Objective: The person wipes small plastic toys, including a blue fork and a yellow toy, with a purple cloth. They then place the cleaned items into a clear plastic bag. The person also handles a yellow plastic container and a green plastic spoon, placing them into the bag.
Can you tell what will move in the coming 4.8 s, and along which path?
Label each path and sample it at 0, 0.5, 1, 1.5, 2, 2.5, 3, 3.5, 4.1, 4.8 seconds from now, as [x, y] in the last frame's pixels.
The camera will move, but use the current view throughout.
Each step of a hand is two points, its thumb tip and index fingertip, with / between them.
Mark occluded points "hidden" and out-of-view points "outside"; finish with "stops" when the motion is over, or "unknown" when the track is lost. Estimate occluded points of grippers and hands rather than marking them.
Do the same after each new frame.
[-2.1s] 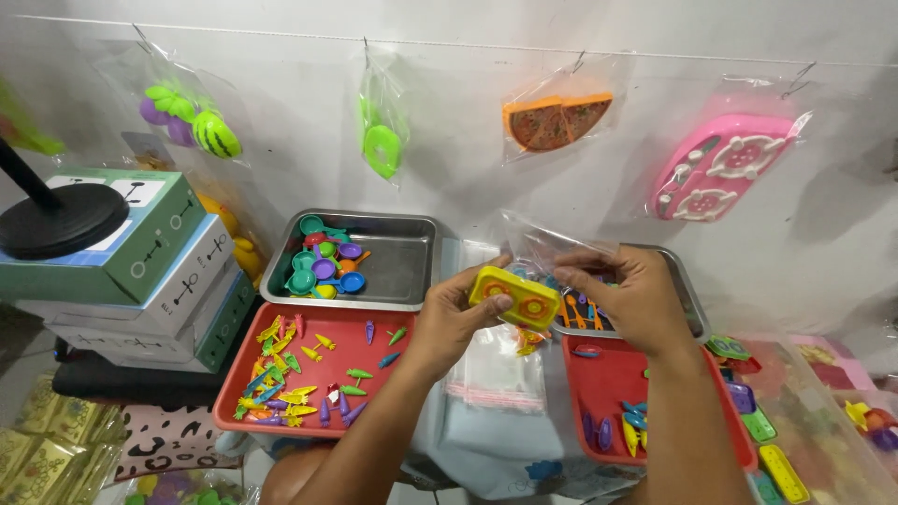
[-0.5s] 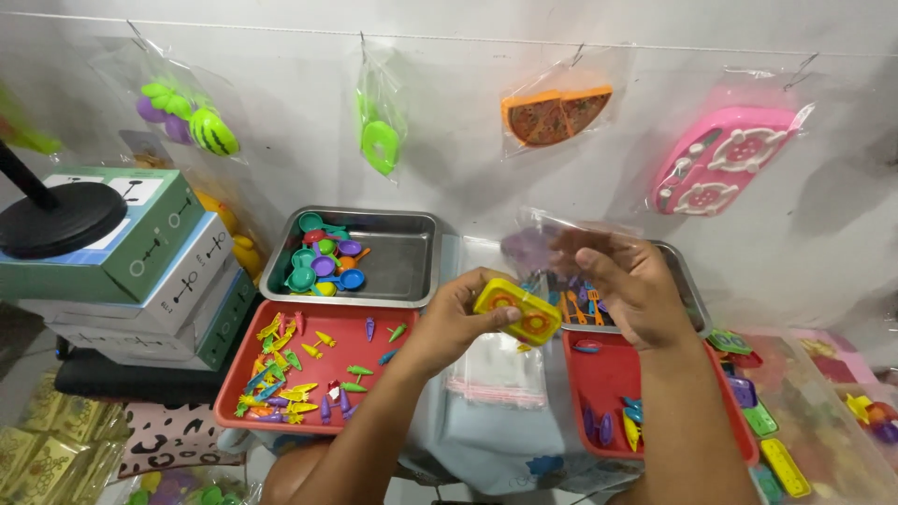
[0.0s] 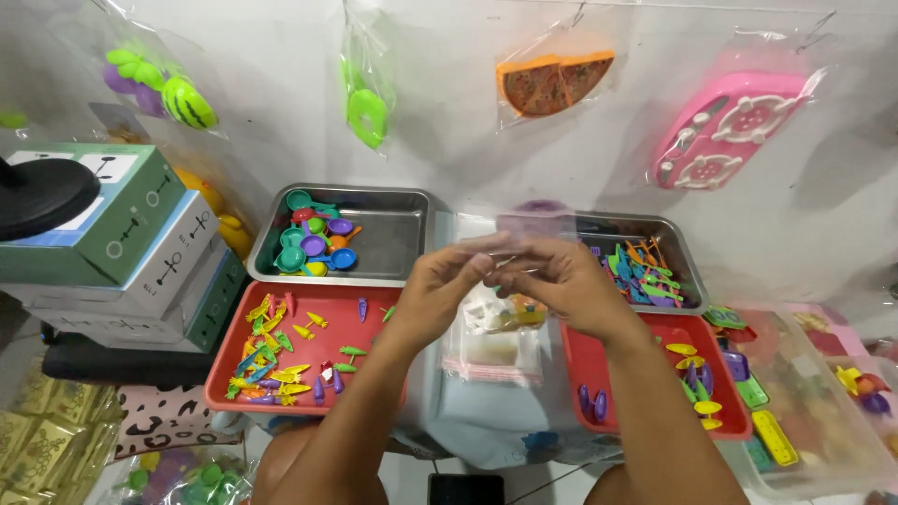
clear plastic bag: [502, 288] [470, 267] [475, 268] [470, 281] [487, 302] [496, 308] [501, 306] [511, 266] [558, 242] [539, 221]
yellow toy stove container: [505, 321] [465, 318] [468, 318] [453, 318] [475, 339] [485, 339] [490, 340] [494, 324] [523, 333] [514, 316]
green plastic pan-shaped spoon: hidden [501, 284] [501, 284] [535, 226] [555, 242] [546, 263] [507, 276] [496, 255] [552, 270] [533, 261]
left hand: [491, 258]/[505, 246] [456, 238]/[467, 226] [459, 236]/[471, 228] [465, 241]/[474, 231] [505, 274]/[508, 259] [519, 275]/[521, 258] [513, 273]/[517, 246] [513, 285]/[489, 211] [537, 318]/[540, 283] [524, 293]/[522, 281]
right hand: [506, 284]/[494, 261] [535, 276]/[526, 262] [515, 293]/[524, 286] [555, 229]/[557, 226] [609, 251]/[612, 237] [578, 266]/[579, 251] [522, 264]/[521, 250] [519, 265]/[518, 250] [565, 225]/[561, 216] [528, 275]/[522, 248]

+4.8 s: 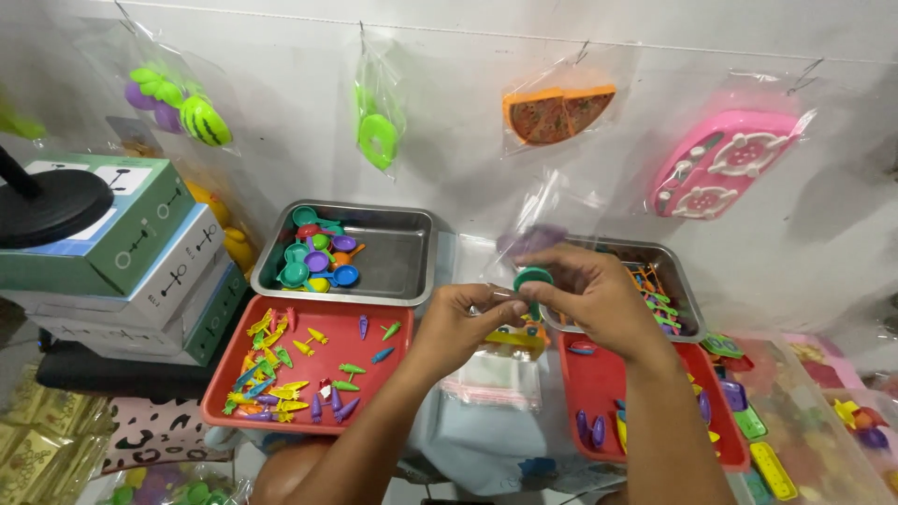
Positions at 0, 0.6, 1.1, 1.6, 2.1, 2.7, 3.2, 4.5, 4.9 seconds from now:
clear plastic bag: [540, 245] [501, 228] [508, 236] [512, 237] [505, 244] [517, 237] [525, 235] [552, 204] [500, 193]
yellow toy stove container: [514, 337] [500, 324] [510, 331] [512, 333] [507, 320] [506, 320] [498, 326] [506, 316] [465, 292]
green plastic pan-shaped spoon: [533, 283] [504, 257] [510, 257] [522, 268] [521, 277] [524, 278] [525, 273] [534, 293] [487, 266]
left hand: [524, 314]/[522, 303] [498, 282]/[497, 275] [494, 275]/[494, 265] [502, 283]/[502, 273] [502, 284]/[502, 272] [497, 279]/[497, 268] [496, 279]/[496, 270] [518, 329]/[515, 297] [477, 302]/[470, 273]
right hand: [528, 297]/[523, 270] [508, 316]/[514, 264] [514, 309]/[515, 305] [520, 324]/[508, 311] [507, 314]/[501, 291] [508, 313]/[506, 293] [510, 315]/[508, 269] [542, 277]/[530, 240] [537, 311]/[532, 303]

